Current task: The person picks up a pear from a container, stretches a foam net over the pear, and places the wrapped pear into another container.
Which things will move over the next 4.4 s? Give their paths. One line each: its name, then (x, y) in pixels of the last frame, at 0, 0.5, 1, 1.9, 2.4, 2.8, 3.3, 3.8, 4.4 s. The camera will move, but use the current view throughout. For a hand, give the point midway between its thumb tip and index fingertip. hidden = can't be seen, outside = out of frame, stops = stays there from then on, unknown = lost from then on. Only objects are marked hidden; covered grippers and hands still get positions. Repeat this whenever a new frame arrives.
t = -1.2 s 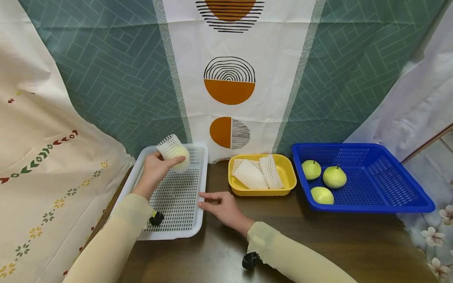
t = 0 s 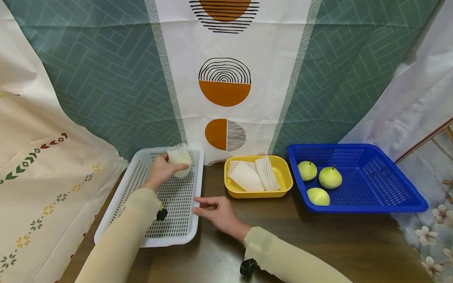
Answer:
left hand: (178, 161) (183, 164) (185, 166) (181, 166) (173, 154) (173, 143) (200, 142) (224, 161) (242, 185)
right hand: (192, 205) (192, 204) (192, 204) (192, 204) (191, 204) (197, 196) (217, 181) (238, 185) (253, 194)

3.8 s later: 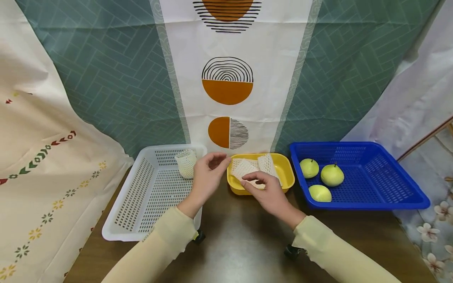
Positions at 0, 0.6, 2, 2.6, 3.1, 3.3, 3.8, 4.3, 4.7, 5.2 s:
yellow-green pear: (320, 194) (320, 194) (320, 194) (320, 194) (318, 192) (319, 191) (317, 190) (318, 187) (324, 183) (312, 173)
left hand: (226, 157) (244, 181) (306, 183) (307, 186) (307, 185) (307, 186) (307, 186) (307, 186) (306, 186) (290, 175)
right hand: (240, 181) (255, 190) (325, 177) (317, 191) (313, 191) (313, 190) (311, 192) (312, 189) (319, 183) (307, 172)

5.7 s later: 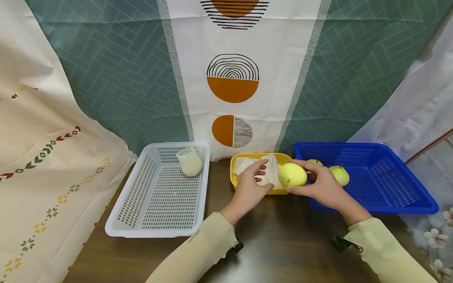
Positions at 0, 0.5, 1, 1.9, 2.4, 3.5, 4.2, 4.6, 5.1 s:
yellow-green pear: (292, 176) (278, 185) (272, 191) (263, 204) (263, 211) stops
left hand: (271, 172) (272, 185) (270, 193) (260, 206) (260, 213) stops
right hand: (289, 174) (275, 182) (268, 190) (262, 205) (262, 211) stops

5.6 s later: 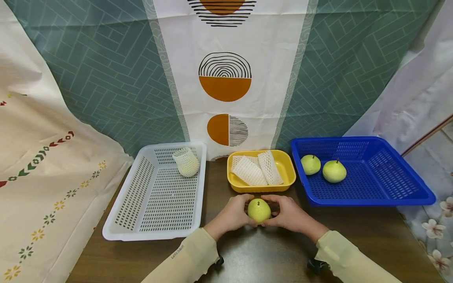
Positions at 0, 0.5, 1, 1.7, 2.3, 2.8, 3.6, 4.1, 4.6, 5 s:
white foam net sleeve: (269, 168) (269, 168) (269, 168) (268, 167) (268, 167) (267, 167) (268, 165) (267, 162) (263, 160) (254, 163)
left hand: (254, 211) (249, 198) (241, 174) (237, 180) (235, 182) (235, 182) (235, 182) (235, 182) (235, 180) (242, 167)
right hand: (259, 210) (264, 203) (270, 174) (268, 169) (269, 171) (268, 170) (270, 170) (270, 167) (266, 166) (259, 169)

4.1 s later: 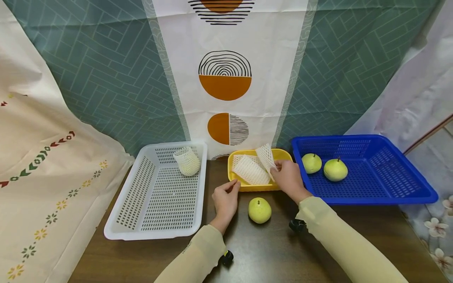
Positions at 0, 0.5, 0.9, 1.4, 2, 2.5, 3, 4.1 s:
white foam net sleeve: (268, 161) (263, 159) (255, 162) (254, 168) (257, 182) (257, 181) (260, 204) (258, 192)
left hand: (236, 181) (236, 179) (243, 166) (250, 173) (251, 175) (250, 169) (257, 173) (250, 179)
right hand: (271, 165) (267, 165) (260, 168) (260, 176) (270, 162) (269, 168) (260, 177) (265, 182)

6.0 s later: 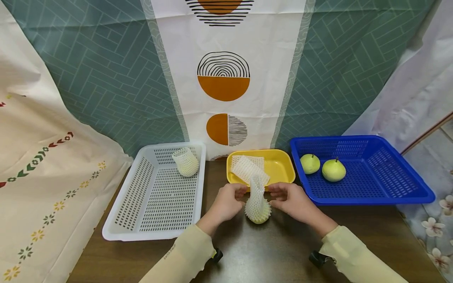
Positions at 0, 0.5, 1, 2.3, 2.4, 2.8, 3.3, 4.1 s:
yellow-green pear: (258, 211) (258, 211) (258, 211) (258, 211) (258, 211) (258, 211) (258, 210) (259, 181)
white foam net sleeve: (258, 200) (257, 200) (257, 200) (258, 202) (258, 202) (258, 203) (258, 204) (260, 172)
left hand: (245, 196) (253, 208) (253, 209) (256, 206) (256, 208) (256, 211) (256, 213) (249, 178)
right hand: (266, 196) (259, 202) (257, 207) (257, 206) (256, 207) (256, 210) (258, 211) (260, 175)

